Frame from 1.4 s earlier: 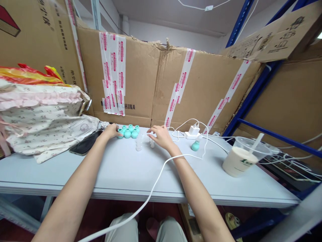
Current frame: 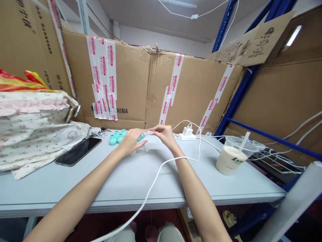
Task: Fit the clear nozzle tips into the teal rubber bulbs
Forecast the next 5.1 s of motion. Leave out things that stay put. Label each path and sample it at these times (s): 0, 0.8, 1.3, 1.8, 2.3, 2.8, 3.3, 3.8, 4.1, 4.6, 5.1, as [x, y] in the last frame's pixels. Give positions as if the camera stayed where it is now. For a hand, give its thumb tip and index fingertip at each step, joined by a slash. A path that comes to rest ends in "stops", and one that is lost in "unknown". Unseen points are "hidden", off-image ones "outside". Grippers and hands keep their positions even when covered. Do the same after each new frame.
teal rubber bulb: [141, 137] [134, 138] [135, 135] [134, 135] [133, 135] [134, 136] [135, 138] [125, 132] [124, 133] [124, 134] [135, 141]
clear nozzle tip: [148, 133] [141, 137] [140, 132] [139, 133] [139, 133] [139, 134] [140, 136] [130, 129] [129, 130] [130, 131] [140, 141]
left hand: [146, 140]/[147, 130] [142, 137]/[141, 134] [141, 133]/[141, 131] [141, 133]/[141, 132] [140, 134]/[139, 134] [140, 134]/[139, 135] [139, 136]/[138, 136] [133, 131]/[130, 130] [131, 133]/[128, 131] [132, 136]/[129, 133] [141, 143]/[139, 140]
right hand: [151, 132]/[150, 130] [147, 132]/[143, 133] [144, 132]/[144, 131] [142, 134]/[142, 135] [143, 134]/[142, 134] [145, 135]/[142, 135] [143, 134]/[143, 134] [141, 137]/[141, 138] [138, 143]/[139, 142] [139, 138]/[140, 137] [142, 143]/[140, 140]

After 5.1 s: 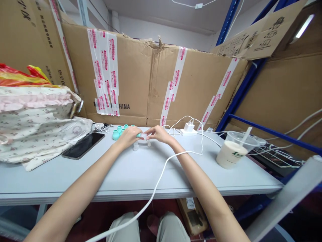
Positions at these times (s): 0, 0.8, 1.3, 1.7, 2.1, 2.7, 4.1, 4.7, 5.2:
teal rubber bulb: [138, 136] [143, 137] [132, 130] [133, 132] [135, 133] [143, 137] hidden [143, 137] [141, 136]
clear nozzle tip: [143, 136] [148, 138] [137, 129] [138, 131] [140, 131] [147, 136] hidden [148, 135] [145, 136]
left hand: [144, 138]/[142, 136] [149, 141]/[150, 132] [140, 132]/[135, 128] [141, 134]/[136, 131] [142, 135]/[137, 132] [146, 138]/[144, 135] [144, 140]/[144, 137] [145, 138]/[143, 135] [142, 137]/[141, 134]
right hand: [146, 138]/[143, 135] [151, 139]/[147, 137] [151, 147]/[151, 145] [150, 148]/[150, 145] [150, 148]/[149, 145] [149, 137]/[148, 137] [148, 139]/[147, 139] [149, 134]/[150, 136] [145, 138]/[146, 137]

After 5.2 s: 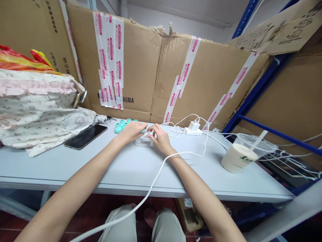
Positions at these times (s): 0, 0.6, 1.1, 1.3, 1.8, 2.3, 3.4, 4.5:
teal rubber bulb: [143, 131] [144, 133] [125, 115] [121, 113] [124, 115] [133, 119] [110, 116] [112, 125]
clear nozzle tip: [147, 132] [149, 131] [129, 109] [123, 107] [128, 109] [139, 116] hidden hidden
left hand: [145, 132]/[144, 129] [144, 133]/[145, 131] [133, 114]/[129, 111] [126, 112]/[123, 107] [129, 114]/[127, 110] [138, 121]/[139, 117] [116, 116]/[113, 116] [111, 114]/[109, 115]
right hand: [148, 133]/[149, 132] [150, 131]/[149, 133] [156, 126]/[155, 129] [146, 134]/[145, 135] [141, 140]/[142, 138] [145, 122]/[144, 119] [136, 145]/[134, 142] [137, 137]/[136, 133]

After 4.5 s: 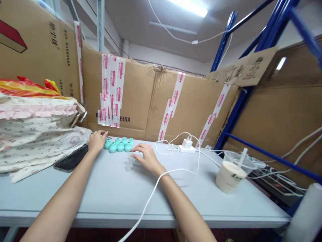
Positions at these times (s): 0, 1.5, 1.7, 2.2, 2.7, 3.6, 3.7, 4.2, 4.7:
clear nozzle tip: hidden hidden hidden [140, 142] [125, 133] [137, 141] stops
small white plastic insert: hidden [147, 165] [146, 164] [143, 140] hidden hidden hidden hidden hidden
left hand: [107, 132]/[106, 133] [120, 134]/[122, 132] [125, 135]/[127, 132] [143, 143]/[143, 140] [127, 133]/[129, 128] [139, 142]/[140, 139] [138, 141]/[139, 137] stops
right hand: [132, 155]/[131, 152] [149, 165]/[147, 162] [147, 159]/[146, 160] [144, 143]/[145, 142] [141, 153]/[140, 151] [140, 140]/[140, 139] [140, 139]/[140, 139] [139, 139]/[140, 138] [140, 140]/[138, 136]

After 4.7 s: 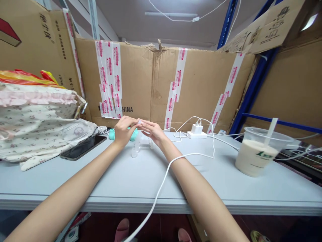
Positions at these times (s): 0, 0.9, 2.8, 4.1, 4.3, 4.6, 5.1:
clear nozzle tip: hidden hidden hidden [135, 148] [137, 133] [136, 130] [139, 125]
left hand: [139, 124]/[140, 121] [142, 123]/[145, 118] [124, 128]/[127, 128] [137, 151]/[137, 148] [138, 136]/[138, 136] [136, 128]/[134, 127] [138, 127]/[137, 123]
right hand: [141, 123]/[140, 120] [144, 121]/[143, 121] [166, 141]/[164, 136] [155, 135]/[156, 131] [145, 142]/[146, 139] [142, 147]/[142, 145] [147, 126]/[148, 126]

